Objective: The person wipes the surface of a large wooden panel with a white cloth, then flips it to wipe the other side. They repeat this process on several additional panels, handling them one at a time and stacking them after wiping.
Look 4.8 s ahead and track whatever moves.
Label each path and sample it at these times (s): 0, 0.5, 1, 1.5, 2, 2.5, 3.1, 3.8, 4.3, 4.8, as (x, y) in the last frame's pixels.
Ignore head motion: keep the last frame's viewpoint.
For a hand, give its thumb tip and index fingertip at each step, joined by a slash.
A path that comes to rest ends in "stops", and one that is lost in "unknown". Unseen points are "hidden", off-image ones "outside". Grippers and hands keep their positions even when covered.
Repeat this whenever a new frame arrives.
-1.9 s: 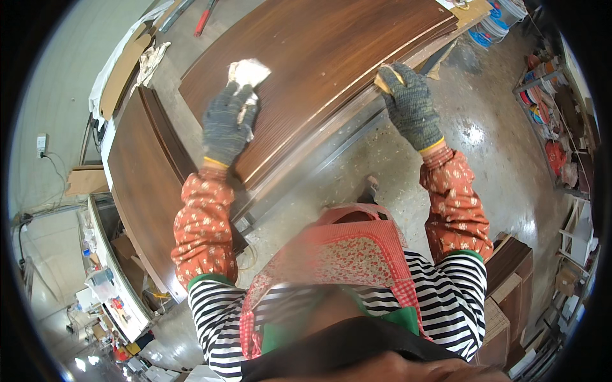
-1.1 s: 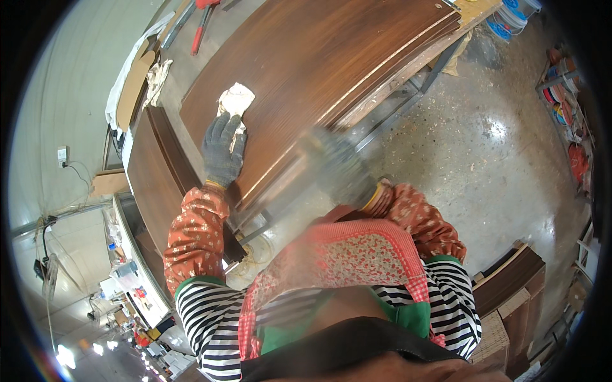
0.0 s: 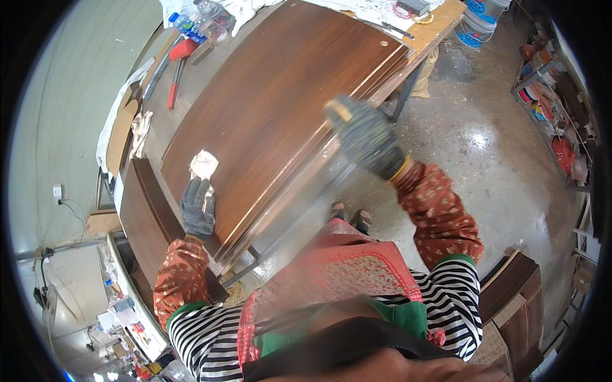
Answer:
white wiping cloth: (203, 166) (195, 161) (323, 65) (325, 95) (339, 87) (224, 226) (238, 207) (394, 79) (332, 176) (324, 256)
yellow and brown sanding sponge: (337, 112) (398, 63) (420, 40) (397, 14) (338, 37) (346, 33) (346, 34) (340, 36) stops
left hand: (210, 197)/(206, 182) (206, 184)/(199, 171) (336, 104)/(332, 77) (344, 129)/(332, 106) (366, 116)/(346, 93) (262, 219)/(238, 219) (282, 204)/(252, 201) (424, 107)/(407, 90) (322, 194)/(313, 183) (302, 274)/(274, 271)
right hand: (352, 125)/(339, 108) (407, 73)/(397, 56) (423, 47)/(415, 27) (400, 21)/(390, 4) (349, 36)/(333, 33) (353, 33)/(338, 27) (353, 34)/(339, 24) (350, 36)/(334, 28) (349, 38)/(333, 28) (348, 24)/(333, 23)

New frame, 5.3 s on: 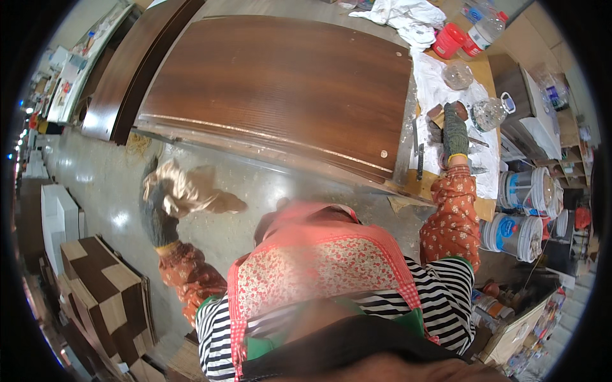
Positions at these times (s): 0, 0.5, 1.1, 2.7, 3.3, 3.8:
white wiping cloth: (193, 191) (240, 161) (272, 134) (283, 176) (278, 132) (333, 159)
yellow and brown sanding sponge: (437, 115) (438, 135) (438, 135) (438, 135) (432, 131) (352, 126)
left hand: (164, 185)/(160, 167) (222, 170)/(221, 140) (201, 208)/(194, 191) (293, 202)/(289, 186) (266, 147)/(271, 114) (345, 167)/(335, 148)
right hand: (440, 109)/(442, 110) (351, 146)/(345, 116) (293, 141)/(285, 120) (295, 195)/(289, 153) (425, 139)/(446, 120) (353, 147)/(367, 105)

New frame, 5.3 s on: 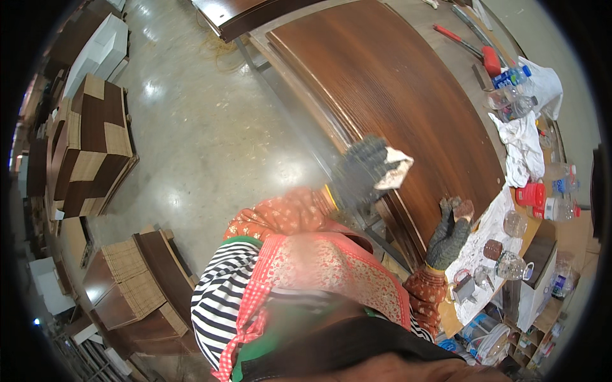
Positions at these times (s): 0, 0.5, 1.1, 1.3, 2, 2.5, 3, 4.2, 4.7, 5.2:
white wiping cloth: (395, 168) (274, 30) (292, 49) (328, 88) (274, 34) (251, 24) (238, 65) (279, 31) (366, 154) (303, 63)
yellow and brown sanding sponge: (464, 210) (467, 214) (469, 218) (469, 218) (468, 214) (315, 70) (248, 26) (341, 126) (428, 193) (450, 220)
left hand: (386, 183)/(399, 159) (283, 35)/(273, 29) (292, 57)/(288, 42) (334, 89)/(335, 76) (280, 43)/(271, 29) (250, 32)/(257, 28) (235, 68)/(245, 64) (277, 39)/(285, 17) (365, 173)/(389, 170) (288, 71)/(310, 57)
right hand: (465, 220)/(464, 202) (467, 231)/(468, 213) (470, 232)/(468, 218) (470, 233)/(468, 219) (469, 225)/(471, 215) (326, 101)/(351, 84) (270, 57)/(275, 33) (338, 153)/(362, 136) (424, 194)/(443, 205) (449, 216)/(459, 230)

